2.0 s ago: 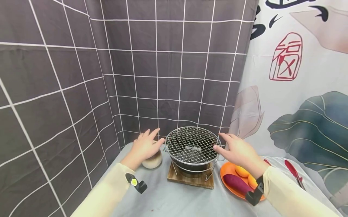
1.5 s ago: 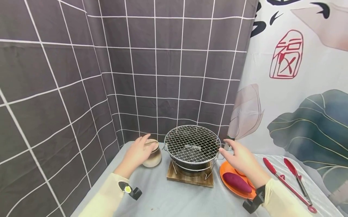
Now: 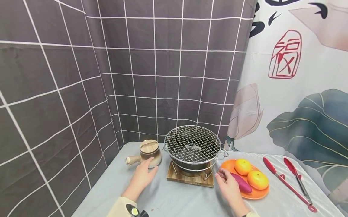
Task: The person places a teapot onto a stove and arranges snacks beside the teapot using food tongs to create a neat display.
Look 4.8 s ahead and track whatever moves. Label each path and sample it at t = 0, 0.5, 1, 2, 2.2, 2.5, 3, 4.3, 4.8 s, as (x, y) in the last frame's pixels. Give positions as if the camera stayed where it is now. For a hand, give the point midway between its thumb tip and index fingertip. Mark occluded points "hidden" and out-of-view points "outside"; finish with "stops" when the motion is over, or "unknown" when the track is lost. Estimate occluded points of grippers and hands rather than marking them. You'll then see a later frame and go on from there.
left hand: (157, 163) (165, 172) (170, 176) (171, 177) (171, 177) (171, 177) (171, 177) (140, 153) (134, 151)
right hand: (221, 172) (215, 178) (213, 180) (217, 178) (218, 179) (220, 180) (220, 180) (216, 180) (217, 180)

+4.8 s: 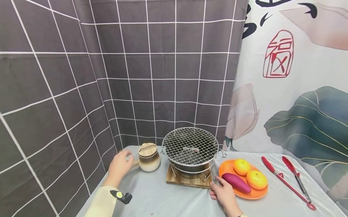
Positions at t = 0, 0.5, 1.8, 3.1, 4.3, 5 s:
beige and brown ceramic teapot with side handle: (149, 158) (149, 158) (149, 158) (149, 158) (149, 152) (147, 144)
left hand: (132, 155) (137, 158) (140, 164) (139, 165) (139, 159) (136, 151)

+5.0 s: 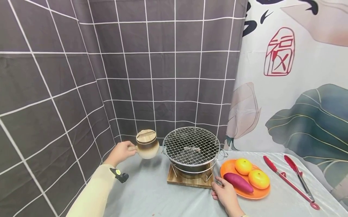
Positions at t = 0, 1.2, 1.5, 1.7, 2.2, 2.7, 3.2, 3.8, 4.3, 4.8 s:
beige and brown ceramic teapot with side handle: (147, 145) (150, 129) (151, 127) (153, 125) (162, 123) (168, 123) (173, 125) (175, 127) stops
left hand: (137, 151) (139, 135) (140, 132) (142, 130) (150, 127) (157, 127) (163, 129) (165, 130) stops

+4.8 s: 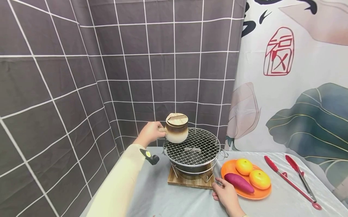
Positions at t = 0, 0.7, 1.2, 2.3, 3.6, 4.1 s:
left hand: (166, 133) (167, 133) (167, 134) (166, 135) (154, 125) (147, 137)

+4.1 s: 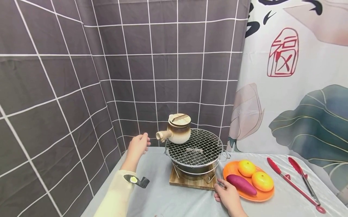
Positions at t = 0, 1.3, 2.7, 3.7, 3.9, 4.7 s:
left hand: (149, 137) (168, 175) (171, 178) stops

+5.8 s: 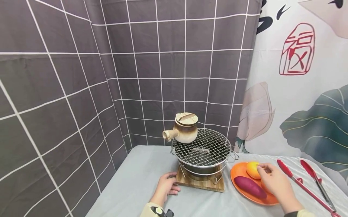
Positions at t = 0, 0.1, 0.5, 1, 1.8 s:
right hand: (262, 167) (268, 168) (295, 175) (312, 182) (317, 187)

